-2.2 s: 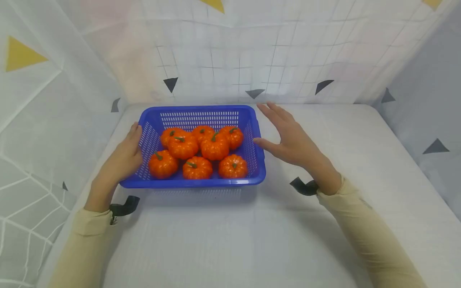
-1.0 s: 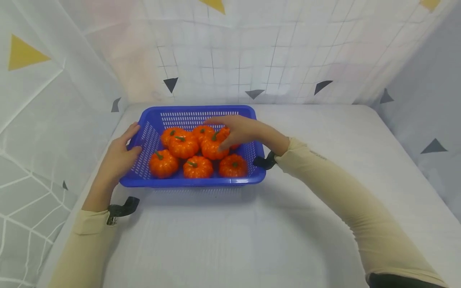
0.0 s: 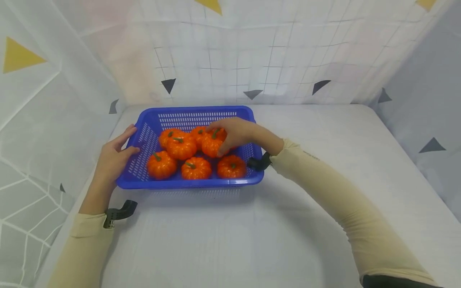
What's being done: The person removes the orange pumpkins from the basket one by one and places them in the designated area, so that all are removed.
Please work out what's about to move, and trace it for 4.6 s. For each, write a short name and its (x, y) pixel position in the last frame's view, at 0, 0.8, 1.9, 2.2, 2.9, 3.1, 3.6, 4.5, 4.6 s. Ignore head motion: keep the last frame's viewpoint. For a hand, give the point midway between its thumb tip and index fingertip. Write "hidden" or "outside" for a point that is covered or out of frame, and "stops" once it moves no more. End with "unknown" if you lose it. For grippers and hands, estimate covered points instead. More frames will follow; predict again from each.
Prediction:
small orange pumpkin: (214, 143) (240, 120) (263, 112) (269, 111) (276, 114) (277, 115) (278, 120) (279, 127) (279, 127)
right hand: (216, 143) (241, 121) (265, 110) (271, 109) (279, 110) (280, 111) (281, 116) (281, 124) (281, 124)

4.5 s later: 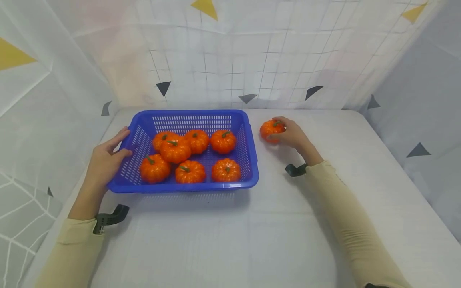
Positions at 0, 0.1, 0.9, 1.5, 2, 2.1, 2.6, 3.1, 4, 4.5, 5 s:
right hand: (275, 127) (275, 127) (278, 120) (265, 108) (247, 104) (244, 104) (230, 107) (214, 111) (186, 128) (177, 142) (178, 146)

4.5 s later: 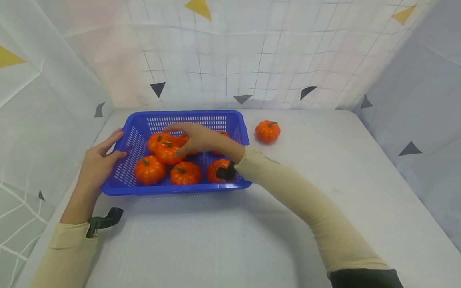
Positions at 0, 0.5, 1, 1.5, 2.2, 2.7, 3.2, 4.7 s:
small orange pumpkin: (170, 150) (170, 150) (170, 151) (170, 150) (172, 147) (175, 143) (182, 138) (217, 125)
right hand: (172, 143) (173, 147) (175, 148) (174, 148) (174, 144) (178, 140) (183, 136) (221, 122)

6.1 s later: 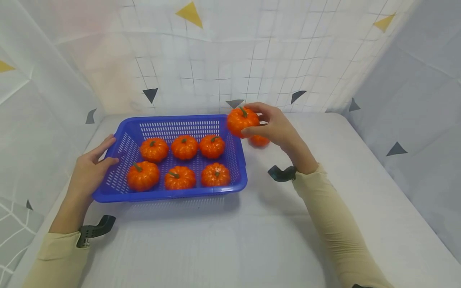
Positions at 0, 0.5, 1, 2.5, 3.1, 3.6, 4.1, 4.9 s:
small orange pumpkin: (243, 122) (254, 120) (264, 118) (284, 122) (285, 128) (282, 132) (278, 135) (278, 135)
right hand: (247, 118) (259, 117) (269, 115) (290, 117) (291, 124) (288, 128) (284, 131) (283, 130)

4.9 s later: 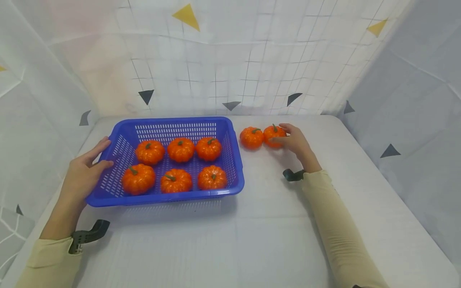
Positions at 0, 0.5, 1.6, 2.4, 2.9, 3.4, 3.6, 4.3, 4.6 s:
right hand: (280, 132) (284, 122) (257, 102) (218, 106) (195, 119) (181, 135) (178, 141) (168, 161) (168, 173)

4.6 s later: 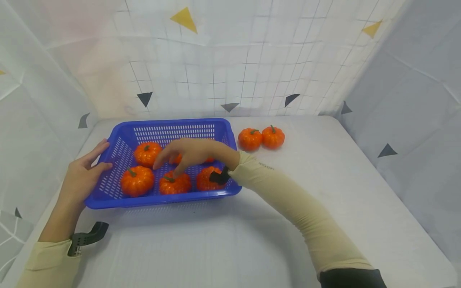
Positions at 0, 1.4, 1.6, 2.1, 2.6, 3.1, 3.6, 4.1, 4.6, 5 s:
small orange pumpkin: (175, 184) (174, 184) (174, 184) (170, 183) (170, 179) (173, 173) (175, 167) (180, 160) (189, 149) (195, 144)
right hand: (167, 174) (175, 185) (175, 185) (172, 183) (172, 176) (175, 170) (177, 163) (183, 156) (192, 145) (197, 141)

